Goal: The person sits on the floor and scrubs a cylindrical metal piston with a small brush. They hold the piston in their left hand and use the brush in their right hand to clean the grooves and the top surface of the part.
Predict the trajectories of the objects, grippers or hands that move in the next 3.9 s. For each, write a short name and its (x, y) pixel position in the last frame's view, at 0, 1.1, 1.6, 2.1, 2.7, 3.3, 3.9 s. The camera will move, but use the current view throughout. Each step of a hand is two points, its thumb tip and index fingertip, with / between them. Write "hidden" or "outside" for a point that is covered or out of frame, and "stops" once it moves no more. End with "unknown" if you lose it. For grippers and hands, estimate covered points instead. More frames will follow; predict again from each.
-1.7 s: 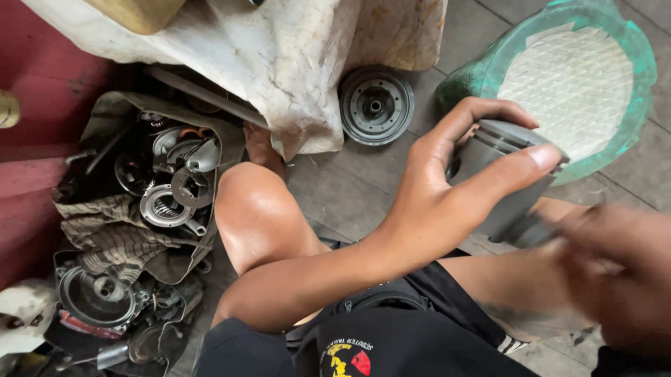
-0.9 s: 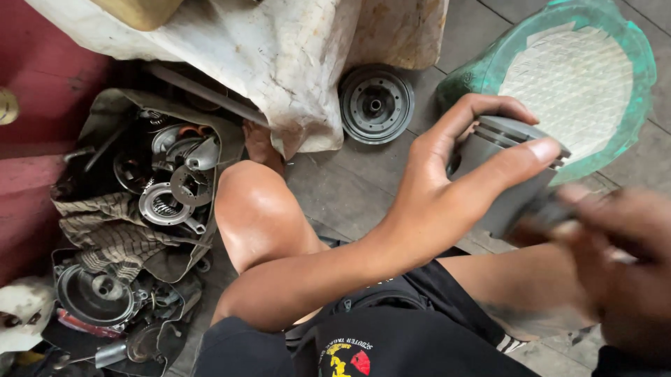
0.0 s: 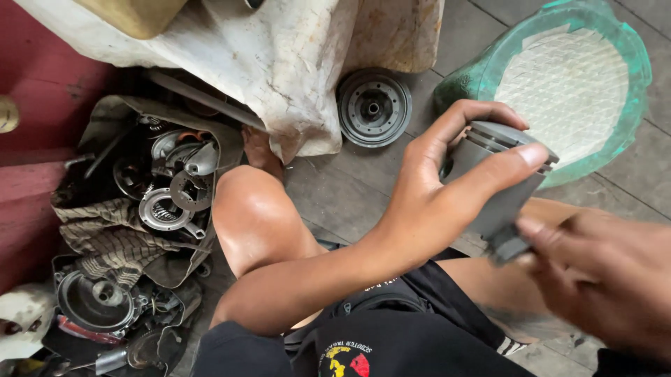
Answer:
left hand: (534, 153)/(525, 134) (541, 157)/(528, 134) (540, 157)/(525, 135) (542, 155)/(528, 130) (545, 159)/(531, 133) stops
right hand: (550, 254)/(509, 231) (545, 242)/(540, 217) (536, 241)/(532, 229) (541, 232)/(530, 224) (567, 236)/(559, 243) (537, 245)/(539, 239) (549, 243)/(538, 221)

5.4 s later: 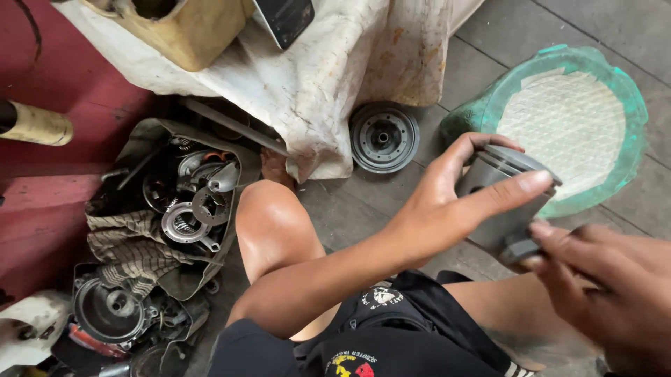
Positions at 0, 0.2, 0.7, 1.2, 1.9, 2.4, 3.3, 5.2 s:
left hand: (540, 184)/(523, 156) (533, 176)/(522, 153) (539, 204)/(519, 163) (544, 190)/(541, 173) (541, 177)/(535, 161) (534, 181)/(528, 162) (542, 196)/(533, 178) (533, 189)/(525, 171)
right hand: (558, 250)/(539, 258) (565, 234)/(561, 209) (570, 246)/(569, 211) (557, 229)/(556, 209) (561, 212)/(549, 197) (550, 223)/(545, 208) (554, 243)/(537, 225) (562, 243)/(559, 224)

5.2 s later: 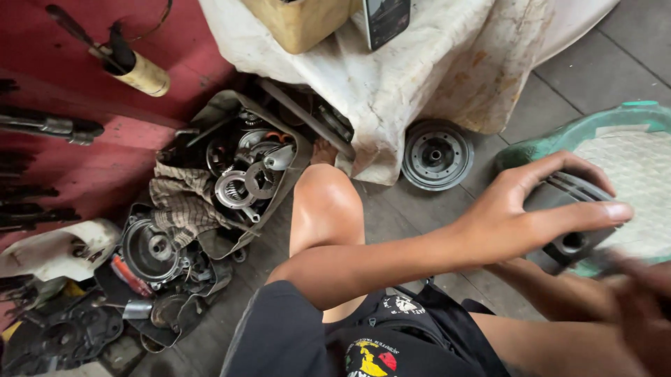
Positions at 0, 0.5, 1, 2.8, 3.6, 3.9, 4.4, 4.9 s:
left hand: (618, 214)/(608, 200) (617, 214)/(607, 200) (616, 211)/(609, 202) (614, 218)/(609, 213) (628, 210)/(624, 206) (620, 213)/(616, 207) (616, 210)/(613, 205) (621, 214)/(620, 205)
right hand: (620, 290)/(621, 270) (610, 275)/(613, 257) (616, 278)/(625, 256) (600, 295)/(605, 268) (604, 303)/(602, 274) (602, 305)/(594, 265) (600, 292)/(590, 266) (602, 293)/(598, 262)

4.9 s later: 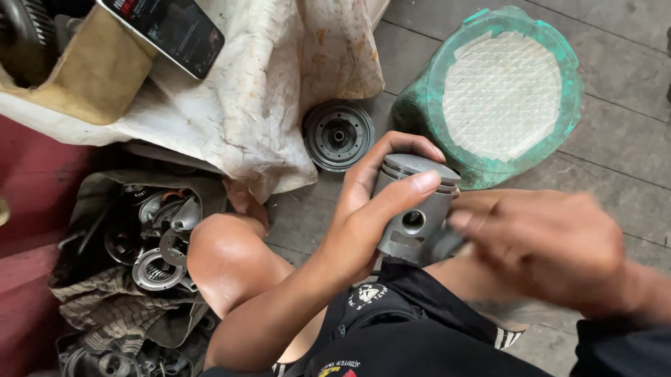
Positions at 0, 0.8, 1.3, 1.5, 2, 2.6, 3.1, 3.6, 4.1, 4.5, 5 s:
left hand: (432, 180)/(436, 165) (421, 180)/(427, 166) (420, 184)/(426, 170) (418, 181)/(424, 169) (417, 178)/(421, 164) (417, 179)/(423, 165) (418, 179)/(423, 164) (411, 173)/(418, 159) (416, 184)/(422, 165) (379, 167)/(417, 162) (417, 181)/(418, 156)
right hand: (468, 243)/(455, 215) (472, 232)/(457, 215) (477, 236)/(458, 214) (481, 244)/(446, 232) (475, 244)/(445, 223) (485, 225)/(468, 223) (484, 231)/(460, 207) (486, 237)/(470, 229) (494, 202)/(498, 229) (473, 225)/(464, 198) (493, 209)/(484, 206)

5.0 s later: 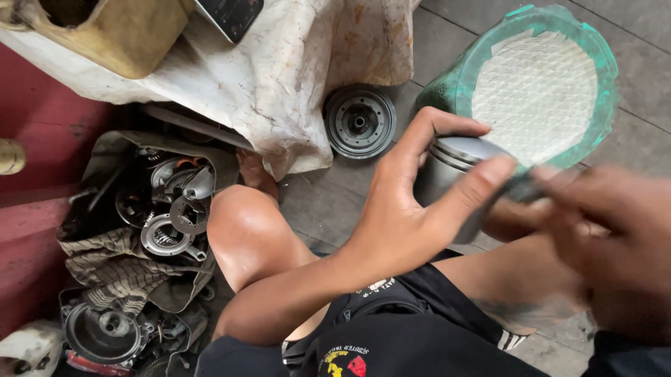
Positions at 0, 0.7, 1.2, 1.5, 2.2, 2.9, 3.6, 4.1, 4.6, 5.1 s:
left hand: (494, 162)/(486, 138) (493, 158)/(478, 143) (456, 190)/(422, 134) (443, 220)/(400, 148) (437, 205)/(399, 142) (437, 207)/(399, 143) (434, 156)/(404, 114) (454, 130)/(471, 144) (440, 125)/(469, 144) (444, 129)/(462, 142)
right hand: (537, 207)/(529, 203) (520, 239)/(498, 204) (502, 228)/(500, 193) (498, 247)/(488, 212) (496, 223)/(490, 199) (494, 224)/(485, 197) (488, 222)/(478, 195) (527, 227)/(507, 237) (522, 229)/(495, 238) (513, 219)/(493, 225)

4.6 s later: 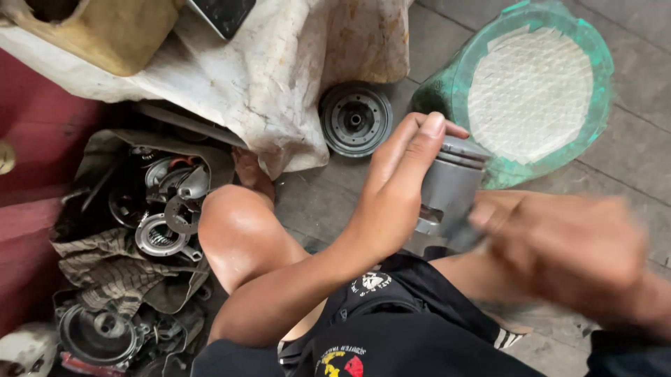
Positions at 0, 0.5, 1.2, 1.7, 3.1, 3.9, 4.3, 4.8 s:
left hand: (437, 121)/(467, 140) (441, 126)/(460, 139) (463, 143)/(473, 134) (471, 147)/(473, 146) (454, 134)/(465, 136) stops
right hand: (520, 226)/(493, 236) (512, 216)/(492, 223) (514, 199)/(512, 207) (526, 211)/(507, 196) (530, 204)/(530, 220) (519, 204)/(516, 178) (519, 218)/(496, 199) (520, 226)/(499, 195)

